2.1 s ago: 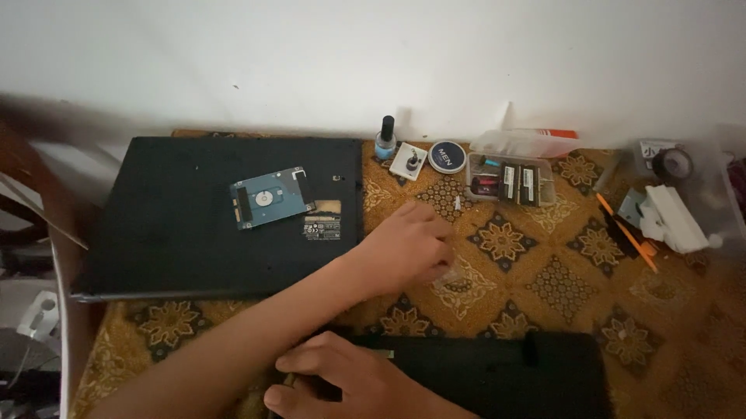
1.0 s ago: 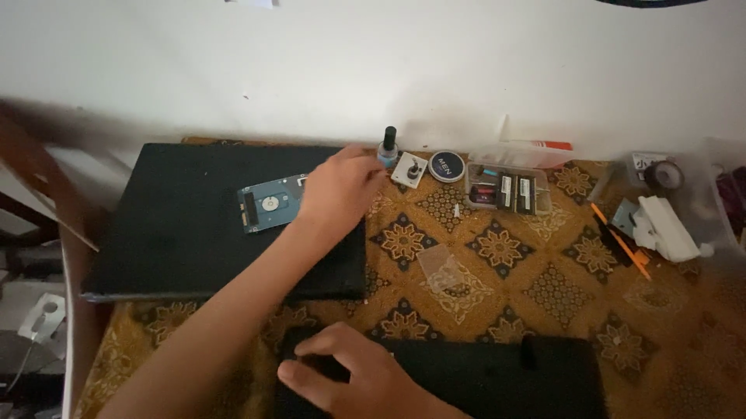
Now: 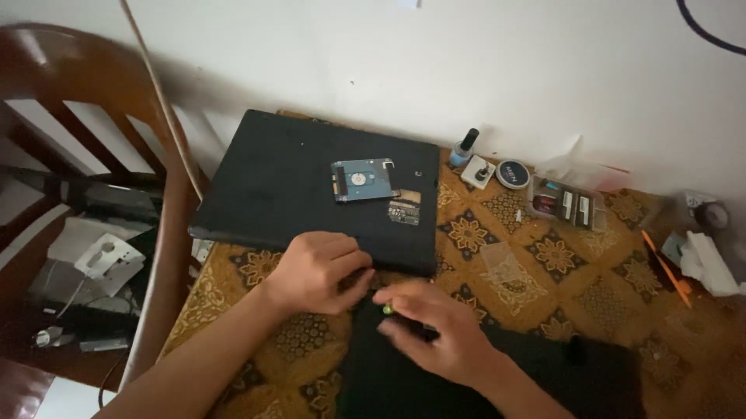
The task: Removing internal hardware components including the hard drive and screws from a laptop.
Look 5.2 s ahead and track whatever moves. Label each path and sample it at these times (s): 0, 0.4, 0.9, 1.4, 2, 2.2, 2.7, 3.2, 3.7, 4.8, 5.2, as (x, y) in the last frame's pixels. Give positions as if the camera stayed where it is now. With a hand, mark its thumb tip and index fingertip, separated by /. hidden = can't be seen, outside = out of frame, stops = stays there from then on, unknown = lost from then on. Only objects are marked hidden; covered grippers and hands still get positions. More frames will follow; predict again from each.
green precision screwdriver: (388, 310) (387, 308) (385, 306) (387, 303) (388, 301) (391, 298) (405, 287) (390, 300) (400, 292) stops
left hand: (373, 269)/(366, 269) (367, 259)/(368, 262) (346, 239)/(360, 239) stops
right hand: (386, 332)/(396, 291) (377, 321)/(385, 289) (378, 328)/(389, 289) (391, 319)/(392, 282) (385, 319)/(394, 277) (393, 315)/(396, 275) (406, 304)/(424, 255) (387, 315)/(394, 278) (401, 312)/(415, 266) (399, 313)/(412, 267) (397, 315)/(407, 271)

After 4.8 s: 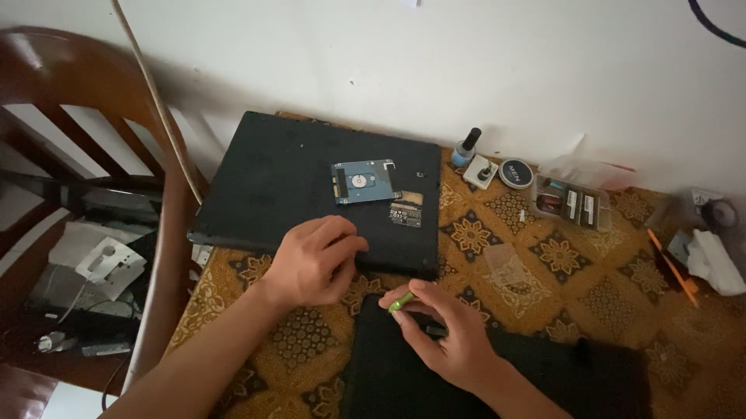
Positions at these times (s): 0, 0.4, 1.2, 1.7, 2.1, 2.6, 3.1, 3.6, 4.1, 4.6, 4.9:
green precision screwdriver: (401, 301) (399, 303) (395, 307) (391, 307) (397, 302) (404, 299) (427, 284) (441, 273) (445, 274) (451, 291) (477, 360)
left hand: (351, 247)/(362, 248) (352, 247)/(362, 247) (352, 249)/(364, 248) (354, 253)/(365, 253) (356, 252)/(366, 250) (356, 254)/(367, 252) (354, 253)/(367, 255) (408, 310)/(406, 303) (398, 306)/(393, 291) (402, 289)/(408, 283) (447, 351)/(447, 337)
right hand: (402, 320)/(415, 274) (401, 322)/(410, 278) (396, 322)/(403, 284) (387, 323)/(399, 285) (399, 318)/(407, 277) (408, 317)/(421, 271) (423, 300)/(454, 249) (439, 293)/(475, 235) (439, 292)/(477, 250) (458, 301)/(455, 293) (484, 363)/(462, 348)

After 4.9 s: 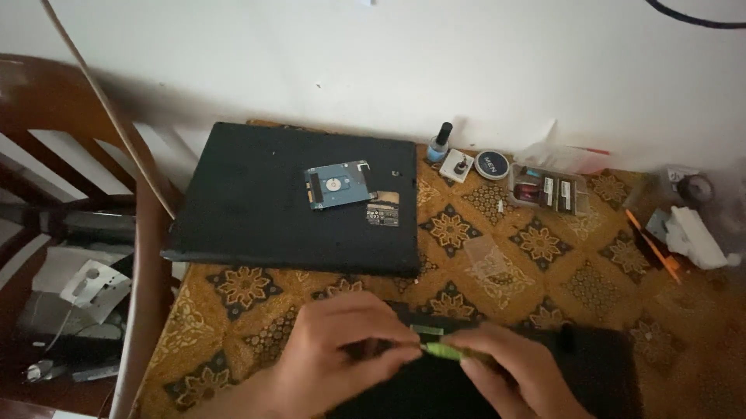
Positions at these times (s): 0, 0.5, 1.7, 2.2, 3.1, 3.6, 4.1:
green precision screwdriver: (457, 354) (471, 401) (467, 384) (460, 366) (492, 314) (400, 308) (390, 307)
left hand: (417, 349)/(416, 335) (407, 390)/(414, 367) (405, 368)/(413, 355) (411, 358)/(414, 343) (347, 287)/(335, 297) (342, 353)/(352, 298) (341, 351)/(351, 298)
right hand: (463, 357)/(442, 343) (487, 407)/(462, 376) (483, 402)/(473, 357) (478, 376)/(460, 337) (485, 320)/(478, 304) (393, 318)/(380, 313) (383, 316)/(371, 314)

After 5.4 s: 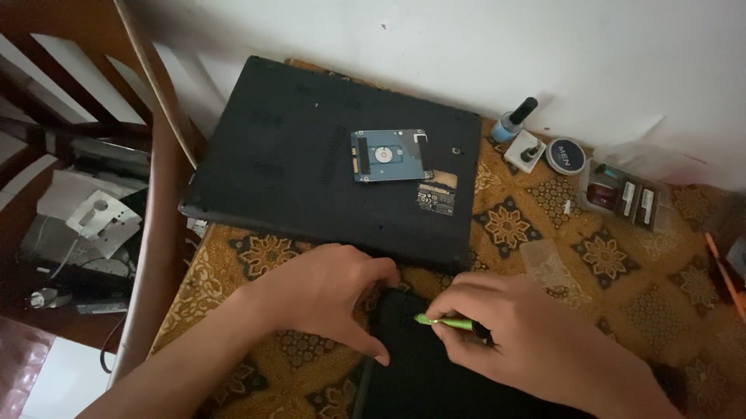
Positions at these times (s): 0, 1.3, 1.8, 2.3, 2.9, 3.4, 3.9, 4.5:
right hand: (439, 333)/(421, 325) (426, 331)/(421, 338) (432, 329)/(425, 341) (418, 343)/(416, 331) (419, 331)/(451, 351) (428, 317)/(456, 339) (415, 318)/(438, 329) (424, 337)/(429, 345)

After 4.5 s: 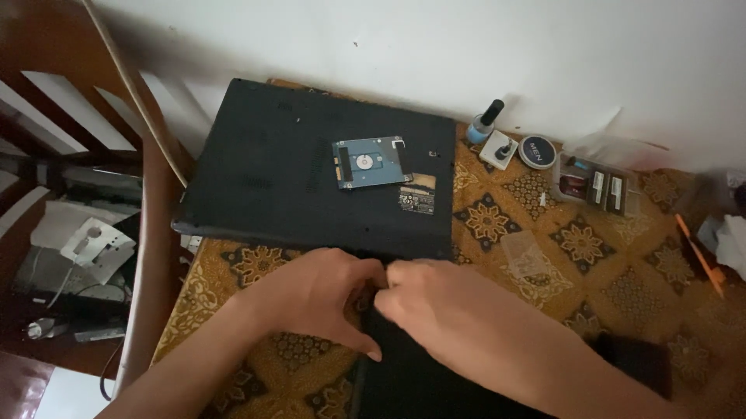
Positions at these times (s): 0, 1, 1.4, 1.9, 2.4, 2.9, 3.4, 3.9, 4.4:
green precision screwdriver: hidden hidden hidden (450, 314) (662, 291) (729, 289) (730, 294) (569, 298) (403, 288)
small clear plastic bag: (522, 253) (522, 253) (522, 253) (522, 253) (522, 253) (536, 261) (507, 280) stops
left hand: (377, 359)/(379, 304) (375, 359)/(387, 297) (375, 359)/(383, 296) (414, 336)/(425, 287) (465, 284)/(465, 271) (544, 243)/(542, 234) (501, 291)/(516, 255) (402, 296)/(383, 297) (393, 350)/(341, 323)
right hand: (412, 328)/(416, 335) (425, 325)/(417, 333) (429, 315)/(428, 334) (456, 325)/(434, 320) (642, 307)/(618, 273) (698, 295)/(682, 264) (697, 297)/(683, 268) (556, 321)/(535, 295) (399, 298)/(390, 297)

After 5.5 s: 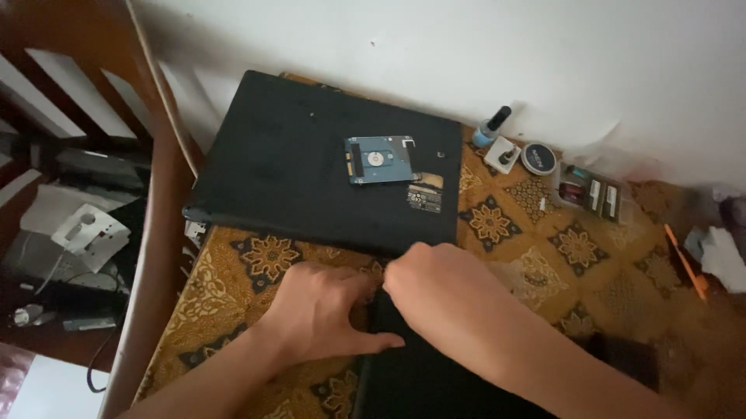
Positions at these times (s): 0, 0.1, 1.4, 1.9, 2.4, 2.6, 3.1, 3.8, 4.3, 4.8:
left hand: (400, 342)/(357, 311) (399, 343)/(359, 312) (399, 351)/(357, 310) (399, 351)/(365, 307) (396, 352)/(370, 310) (397, 350)/(380, 310) (394, 340)/(386, 288) (397, 350)/(375, 304) (390, 341)/(387, 293) (387, 342)/(363, 306)
right hand: (422, 296)/(431, 310) (406, 297)/(418, 312) (396, 301)/(411, 314) (403, 284)/(406, 299) (405, 296)/(415, 314) (373, 306)/(414, 318) (405, 296)/(424, 316) (396, 301)/(405, 314) (412, 285)/(423, 309) (401, 294)/(417, 313)

